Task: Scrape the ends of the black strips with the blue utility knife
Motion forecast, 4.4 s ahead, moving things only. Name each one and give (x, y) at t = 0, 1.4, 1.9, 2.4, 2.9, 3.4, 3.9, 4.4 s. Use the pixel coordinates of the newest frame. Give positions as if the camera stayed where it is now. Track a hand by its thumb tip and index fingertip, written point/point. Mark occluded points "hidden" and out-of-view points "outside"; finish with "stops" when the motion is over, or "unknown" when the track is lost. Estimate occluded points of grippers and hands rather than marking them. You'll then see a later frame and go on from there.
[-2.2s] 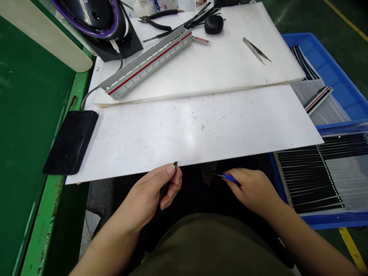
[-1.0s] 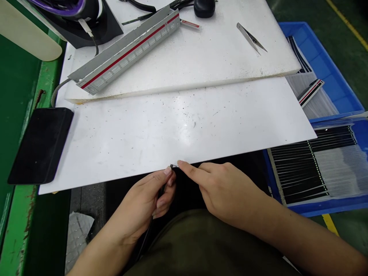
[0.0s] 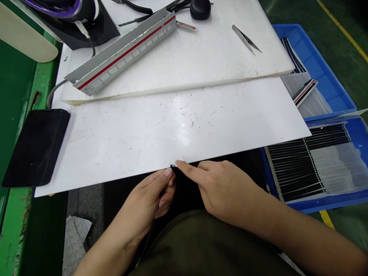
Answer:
blue utility knife: (175, 166) (177, 166) (177, 166) (191, 160) (175, 165) (171, 166) stops
left hand: (173, 169)/(170, 189) (174, 168)/(170, 188) (174, 167)/(170, 187) (171, 174)/(172, 191) (170, 169)/(162, 187) stops
right hand: (204, 179)/(176, 162) (204, 180)/(178, 163) (206, 180)/(178, 164) (213, 180)/(190, 152) (203, 183)/(176, 161) (200, 181)/(172, 161) stops

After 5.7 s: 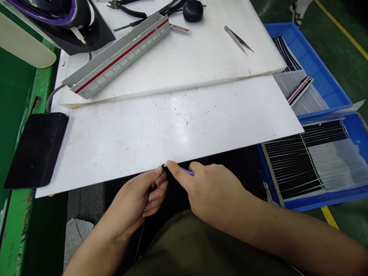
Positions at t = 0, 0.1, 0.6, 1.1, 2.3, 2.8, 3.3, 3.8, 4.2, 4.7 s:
blue utility knife: (188, 172) (190, 173) (167, 166) (175, 165) (172, 165) stops
left hand: (165, 167)/(158, 186) (164, 167)/(157, 186) (163, 166)/(158, 186) (159, 172)/(159, 188) (168, 168)/(167, 188) (169, 167)/(167, 187) (168, 168)/(166, 188) stops
right hand: (192, 183)/(170, 163) (193, 185)/(171, 163) (195, 188)/(170, 163) (200, 184)/(176, 160) (200, 181)/(173, 161) (198, 180)/(171, 161) (197, 181)/(171, 161) (198, 183)/(171, 162) stops

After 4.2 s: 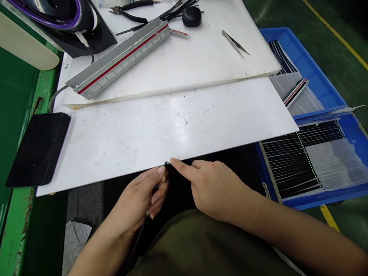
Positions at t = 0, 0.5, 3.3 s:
blue utility knife: (170, 163) (169, 162) (211, 122)
thin black strip: (145, 218) (145, 215) (224, 110)
grey model train shell with red stripe: (120, 59) (120, 59) (165, 97)
left hand: (166, 166)/(164, 186) (166, 166)/(163, 186) (81, 168)/(105, 147)
right hand: (198, 181)/(171, 160) (198, 181)/(171, 159) (318, 74)/(318, 76)

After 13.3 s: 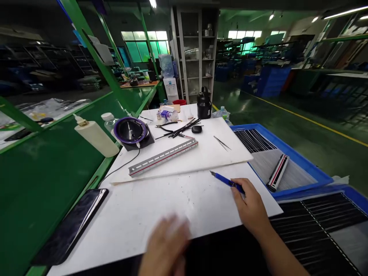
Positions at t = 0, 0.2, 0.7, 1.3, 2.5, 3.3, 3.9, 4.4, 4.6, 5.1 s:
blue utility knife: (228, 182) (226, 184) (223, 187) (222, 188) (220, 193) stops
right hand: (234, 188)/(231, 182) (232, 189)/(229, 184) (230, 192)/(226, 186) (229, 194)/(226, 188) (228, 198)/(224, 193) (227, 199)/(223, 193) stops

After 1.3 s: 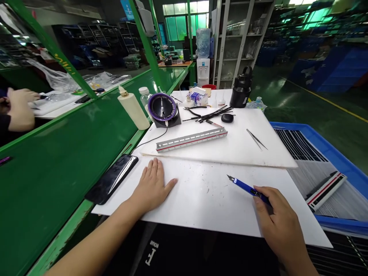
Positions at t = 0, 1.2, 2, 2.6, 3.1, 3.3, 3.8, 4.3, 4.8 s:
blue utility knife: (248, 189) (246, 193) (246, 194) (243, 193) stops
left hand: (175, 179)/(160, 162) (184, 183)/(171, 162) (155, 170)/(145, 159) (160, 172)/(146, 158) (160, 168)/(145, 157) (162, 170)/(147, 159) (165, 173)/(149, 158) (161, 181)/(153, 162) (164, 185)/(157, 165)
right hand: (257, 198)/(253, 190) (255, 202)/(250, 194) (253, 202)/(248, 194) (252, 202)/(248, 194) (252, 202)/(248, 194) (252, 202)/(248, 194) (250, 203)/(247, 195) stops

